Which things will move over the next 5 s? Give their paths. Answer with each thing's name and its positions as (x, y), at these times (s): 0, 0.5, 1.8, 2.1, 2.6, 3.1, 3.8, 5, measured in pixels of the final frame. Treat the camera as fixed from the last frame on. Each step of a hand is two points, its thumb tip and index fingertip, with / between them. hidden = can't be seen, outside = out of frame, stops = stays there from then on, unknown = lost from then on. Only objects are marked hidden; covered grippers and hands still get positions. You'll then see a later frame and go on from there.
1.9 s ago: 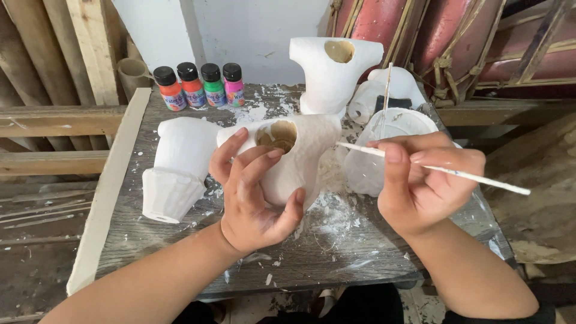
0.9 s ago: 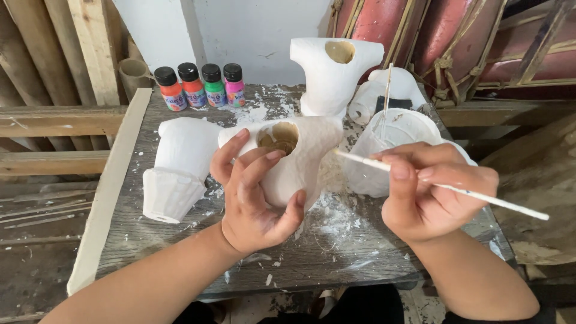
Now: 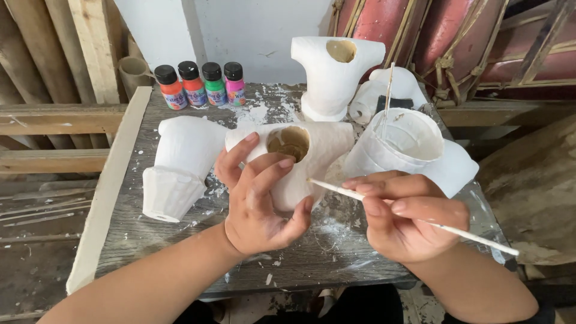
white hollow puppet torso: (295, 163) (291, 159) (298, 164) (310, 172) stops
thin white paintbrush with blue mark: (412, 216) (419, 204) (445, 96) (400, 126) (399, 128) (386, 132) (390, 123) (390, 129)
left hand: (308, 199)/(285, 168) (302, 191)/(276, 158) (312, 203)/(292, 173) (318, 217)/(306, 188) (320, 213)/(304, 188) (329, 210)/(314, 189) stops
right hand: (376, 204)/(403, 207) (377, 188)/(410, 195) (420, 105)/(434, 96) (398, 132)/(393, 124) (393, 134)/(380, 143) (386, 140)/(376, 151) (390, 129)/(374, 133) (383, 138)/(369, 142)

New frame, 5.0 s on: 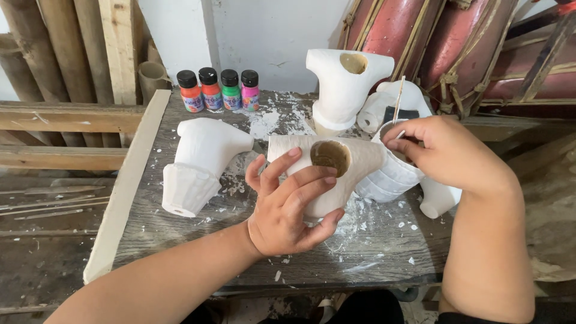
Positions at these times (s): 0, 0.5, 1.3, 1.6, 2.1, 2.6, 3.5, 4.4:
white hollow puppet torso: (326, 173) (325, 172) (325, 172) (326, 172) (325, 172) (320, 169) (307, 155) (305, 154)
thin white paintbrush with blue mark: (399, 136) (398, 133) (400, 134) (399, 137) (400, 134) (406, 133) (430, 130) (399, 154)
left hand: (341, 208)/(330, 183) (339, 208)/(329, 184) (340, 207)/(328, 183) (340, 206)/(330, 182) (340, 207)/(330, 182) (335, 203)/(321, 178) (318, 186)/(295, 155) (310, 193)/(290, 153)
right hand: (392, 144)/(379, 148) (393, 139)/(381, 142) (396, 142)/(381, 144) (401, 145)/(382, 150) (409, 143)/(386, 148) (406, 136)/(390, 141) (495, 110)/(482, 113) (430, 142)/(435, 134)

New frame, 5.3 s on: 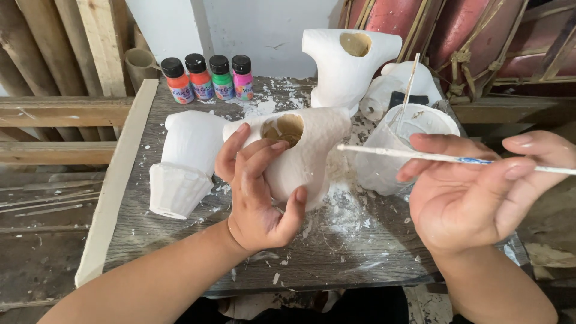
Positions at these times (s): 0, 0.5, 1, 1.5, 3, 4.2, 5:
thin white paintbrush with blue mark: (459, 159) (423, 153) (409, 169) (417, 169) (439, 174) (417, 194) (416, 186)
left hand: (299, 191)/(279, 149) (295, 183)/(274, 145) (291, 183)/(273, 142) (290, 183)/(272, 142) (289, 185)/(271, 144) (290, 187)/(273, 144) (291, 193)/(274, 146)
right hand: (523, 159)/(519, 143) (410, 157)/(417, 145) (397, 170)/(409, 159) (393, 163)/(407, 163) (414, 161)/(432, 162) (389, 188)/(401, 184) (397, 184)/(410, 181)

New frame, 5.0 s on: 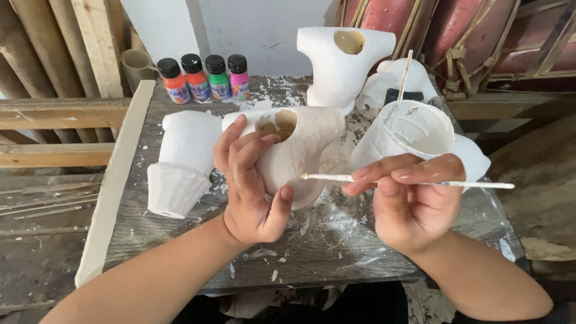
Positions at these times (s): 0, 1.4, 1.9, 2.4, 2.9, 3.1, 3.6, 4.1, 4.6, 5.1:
thin white paintbrush with blue mark: (408, 181) (406, 185) (399, 201) (397, 201) (402, 197) (409, 169) (410, 174) (421, 178) (416, 158) (420, 178)
right hand: (389, 180)/(402, 176) (382, 179)/(398, 178) (372, 197)/(387, 193) (370, 197)/(384, 195) (374, 194)/(389, 191) (382, 158)/(390, 157) (381, 162)/(392, 161) (393, 171)/(411, 163) (389, 152)/(410, 153) (389, 163)/(409, 164)

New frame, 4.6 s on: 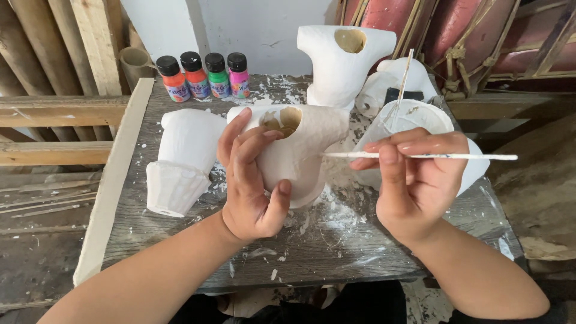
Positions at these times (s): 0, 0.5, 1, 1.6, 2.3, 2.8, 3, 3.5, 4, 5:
thin white paintbrush with blue mark: (418, 156) (421, 175) (418, 184) (428, 185) (400, 210) (403, 193) (411, 214) (414, 220) (412, 189) (456, 163)
right hand: (390, 150)/(412, 151) (390, 161)/(410, 161) (387, 170)/(412, 170) (398, 165)/(423, 168) (365, 193)/(381, 199) (368, 173)/(385, 176) (373, 192)/(394, 198) (378, 213)/(401, 210) (380, 187)/(402, 184) (423, 145)/(464, 147)

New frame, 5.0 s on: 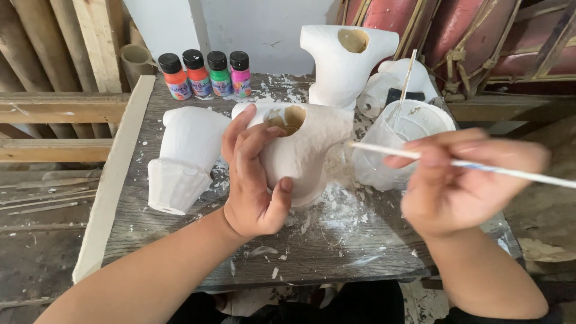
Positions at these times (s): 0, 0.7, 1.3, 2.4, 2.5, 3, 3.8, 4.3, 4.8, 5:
white hollow puppet torso: (295, 147) (318, 154) (315, 150) (301, 148) (299, 146) (296, 143) stops
thin white paintbrush with blue mark: (463, 164) (420, 121) (408, 135) (407, 134) (424, 121) (439, 122) (406, 146) (403, 159) (406, 153) (414, 146)
left hand: (285, 179)/(275, 133) (310, 206)/(309, 156) (306, 198)/(303, 147) (294, 181)/(288, 134) (288, 179)/(286, 132) (285, 175)/(280, 131) stops
right hand: (431, 146)/(471, 148) (413, 125)/(431, 103) (401, 143)/(389, 145) (408, 130)/(397, 132) (440, 103)/(428, 101) (500, 92)/(491, 92) (448, 131)/(448, 127) (446, 147)/(446, 140) (446, 139)/(448, 134) (458, 130)/(457, 127)

